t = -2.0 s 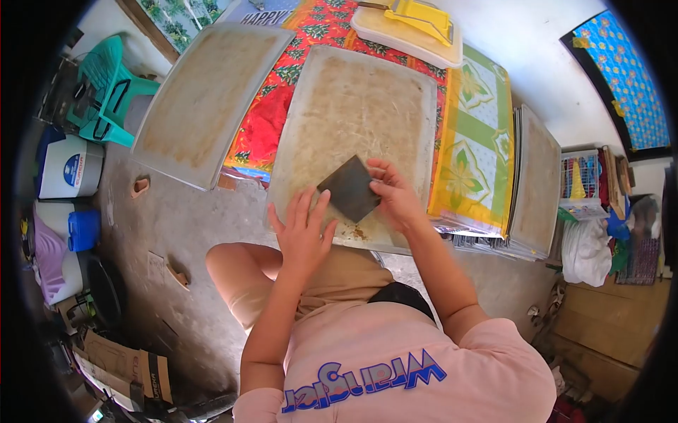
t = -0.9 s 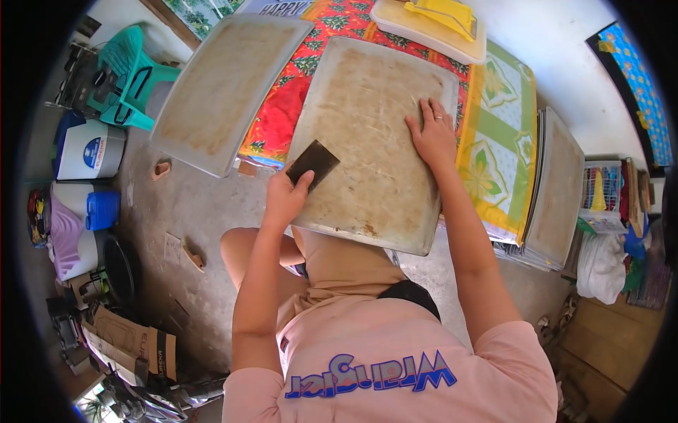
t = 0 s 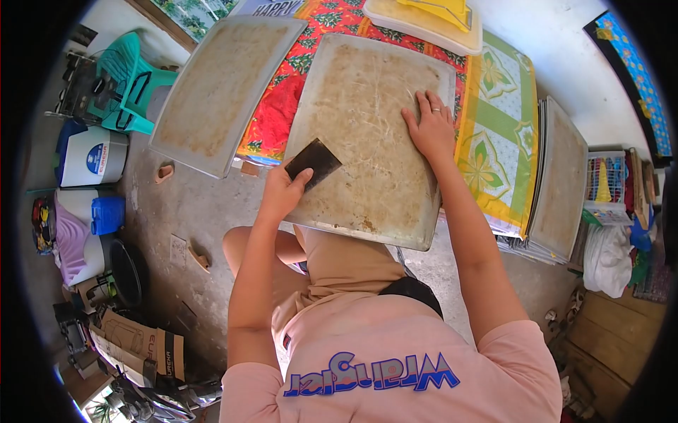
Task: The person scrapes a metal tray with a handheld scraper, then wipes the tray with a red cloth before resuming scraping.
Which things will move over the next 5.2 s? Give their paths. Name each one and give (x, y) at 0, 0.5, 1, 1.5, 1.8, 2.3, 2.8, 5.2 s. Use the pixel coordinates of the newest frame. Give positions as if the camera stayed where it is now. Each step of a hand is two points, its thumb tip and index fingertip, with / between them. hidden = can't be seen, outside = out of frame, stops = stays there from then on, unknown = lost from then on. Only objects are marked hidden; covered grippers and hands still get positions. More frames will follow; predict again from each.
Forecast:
dark rectangular scraper: (312, 164) (316, 165) (314, 162) (318, 161) (321, 162) (321, 158) (323, 161) (331, 157)
left hand: (311, 171)/(310, 165) (312, 171)/(311, 164) (312, 169)/(311, 162) (315, 168)/(313, 161) (316, 168)/(315, 161) (320, 167)/(318, 160) (320, 167)/(317, 161) (328, 166)/(326, 159)

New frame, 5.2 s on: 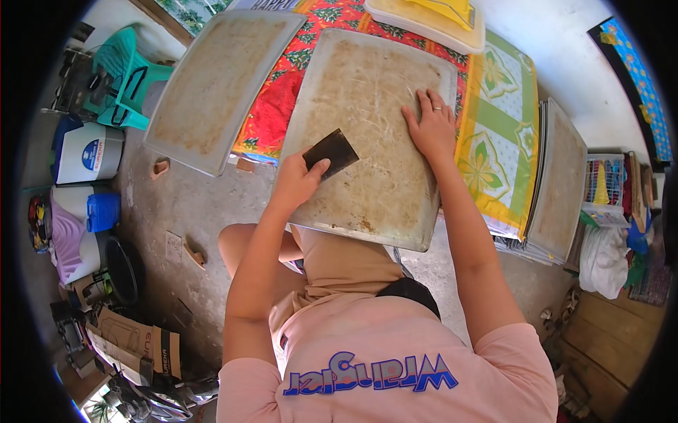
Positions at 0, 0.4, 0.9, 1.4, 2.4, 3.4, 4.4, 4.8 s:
dark rectangular scraper: (329, 155) (334, 163) (343, 158) (345, 161) (364, 165) (366, 172) (370, 177) (367, 171)
left hand: (326, 164)/(324, 157) (330, 168)/(329, 161) (339, 167)/(337, 160) (340, 167)/(338, 159) (360, 170)/(359, 160) (360, 181)/(360, 173) stops

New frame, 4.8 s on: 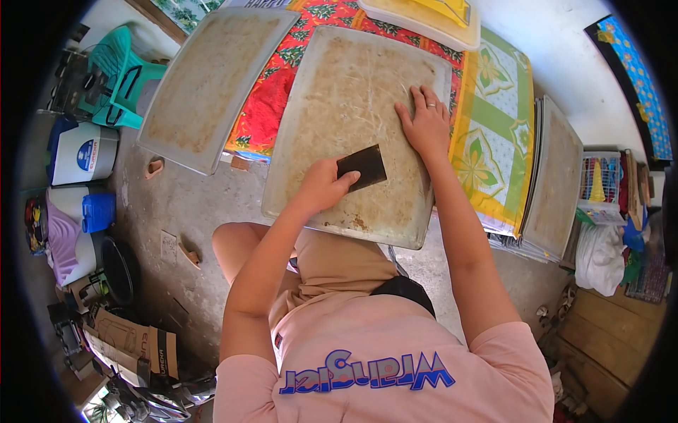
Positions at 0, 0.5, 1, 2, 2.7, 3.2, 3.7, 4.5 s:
dark rectangular scraper: (360, 168) (362, 172) (357, 171) (356, 163) (361, 170) (375, 189) (380, 192) (384, 194)
left hand: (357, 177)/(357, 169) (357, 180)/(358, 170) (353, 179)/(353, 171) (351, 170)/(348, 163) (356, 177)/(355, 168) (369, 194)/(368, 184) (373, 201)/(374, 191) (378, 206)/(378, 192)

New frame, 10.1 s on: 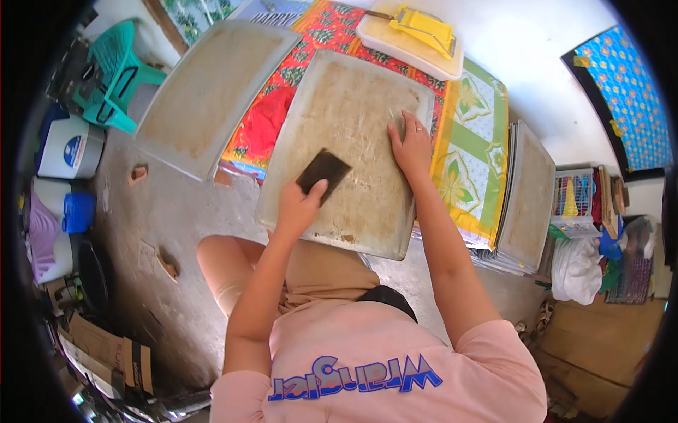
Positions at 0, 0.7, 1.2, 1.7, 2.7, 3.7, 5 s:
dark rectangular scraper: (323, 176) (285, 194) (251, 187) (243, 196) (249, 181) (255, 187) (260, 181)
red cloth: (267, 119) (261, 121) (288, 104) (271, 75) (313, 219) (312, 203) (377, 205)
left hand: (324, 183)/(320, 177) (274, 217)/(280, 191) (250, 200)/(250, 192) (240, 204)/(244, 197) (243, 188)/(244, 179) (259, 190)/(251, 175) (264, 196)/(258, 174)
right hand: (393, 126)/(405, 114) (262, 134)/(268, 102) (286, 89)/(294, 82) (279, 48)/(295, 35) (319, 240)/(302, 232) (293, 222)/(279, 201) (370, 210)/(370, 185)

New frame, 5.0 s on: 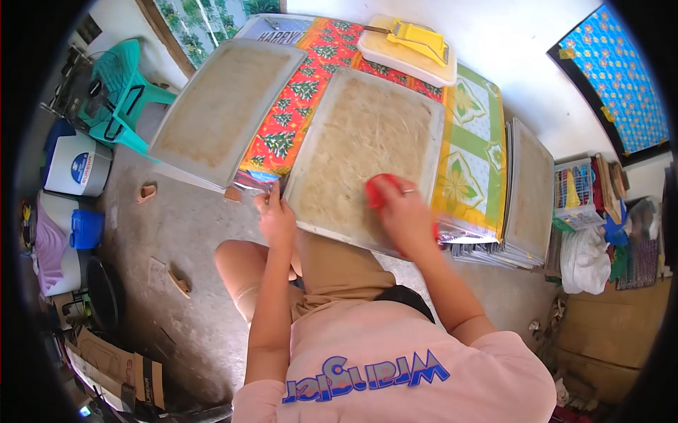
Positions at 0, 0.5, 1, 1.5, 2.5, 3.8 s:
dark rectangular scraper: (278, 187) (281, 188) (277, 188) (284, 196) (286, 194) (297, 160)
stained metal tray: (367, 155) (368, 154) (370, 156) (375, 171) (380, 172) (364, 149)
red cloth: (390, 201) (344, 122) (370, 90) (424, 122) (428, 257) (337, 125)
left hand: (282, 201)/(275, 180) (282, 204)/(280, 183) (282, 203)/(280, 185) (287, 209)/(286, 194) (288, 202)/(285, 190) (299, 184)/(298, 154)
right hand: (384, 207)/(382, 184) (310, 119)/(311, 102) (340, 80)/(345, 67) (406, 104)/(417, 93) (431, 269)/(426, 249) (308, 129)/(306, 112)

